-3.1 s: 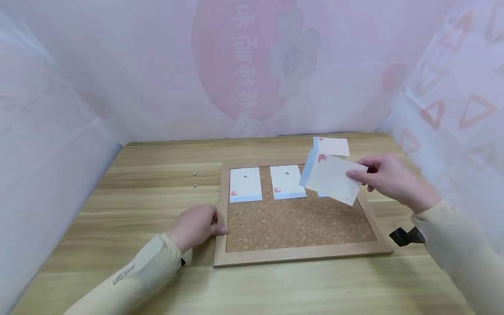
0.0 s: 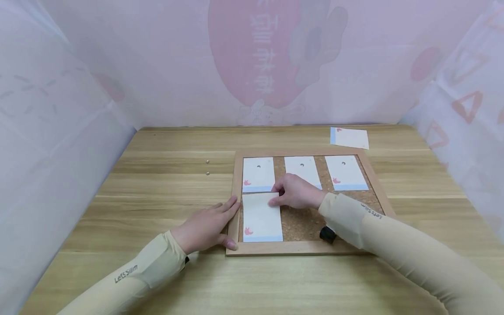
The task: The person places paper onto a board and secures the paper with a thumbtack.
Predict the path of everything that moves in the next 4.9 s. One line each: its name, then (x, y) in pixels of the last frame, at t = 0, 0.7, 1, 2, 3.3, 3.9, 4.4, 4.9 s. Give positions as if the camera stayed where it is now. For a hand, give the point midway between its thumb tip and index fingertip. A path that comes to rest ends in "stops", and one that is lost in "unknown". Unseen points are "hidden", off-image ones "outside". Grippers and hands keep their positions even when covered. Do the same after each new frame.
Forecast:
metal thumbtack: (207, 161) (207, 161) (207, 161) (207, 161) (207, 161) (210, 162) (206, 154) (225, 168)
left hand: (232, 223) (232, 223) (231, 223) (232, 223) (207, 183) (203, 162) (200, 153) (217, 170)
right hand: (265, 203) (264, 200) (264, 199) (265, 218) stops

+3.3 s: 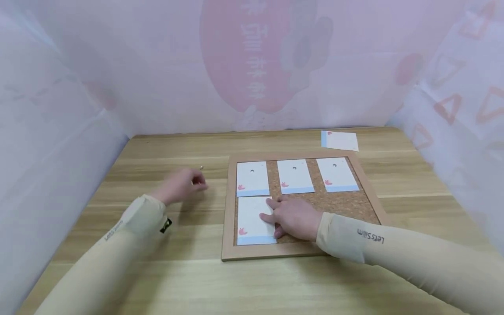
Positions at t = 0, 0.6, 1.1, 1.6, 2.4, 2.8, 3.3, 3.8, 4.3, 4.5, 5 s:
metal thumbtack: (202, 167) (203, 168) (200, 159) (219, 172) (235, 194) (253, 202) (278, 235) hidden hidden hidden (251, 203)
left hand: (201, 188) (197, 167) (193, 159) (211, 174) (231, 195) (246, 200) (269, 236) (276, 251) (271, 250) (266, 243) (243, 204)

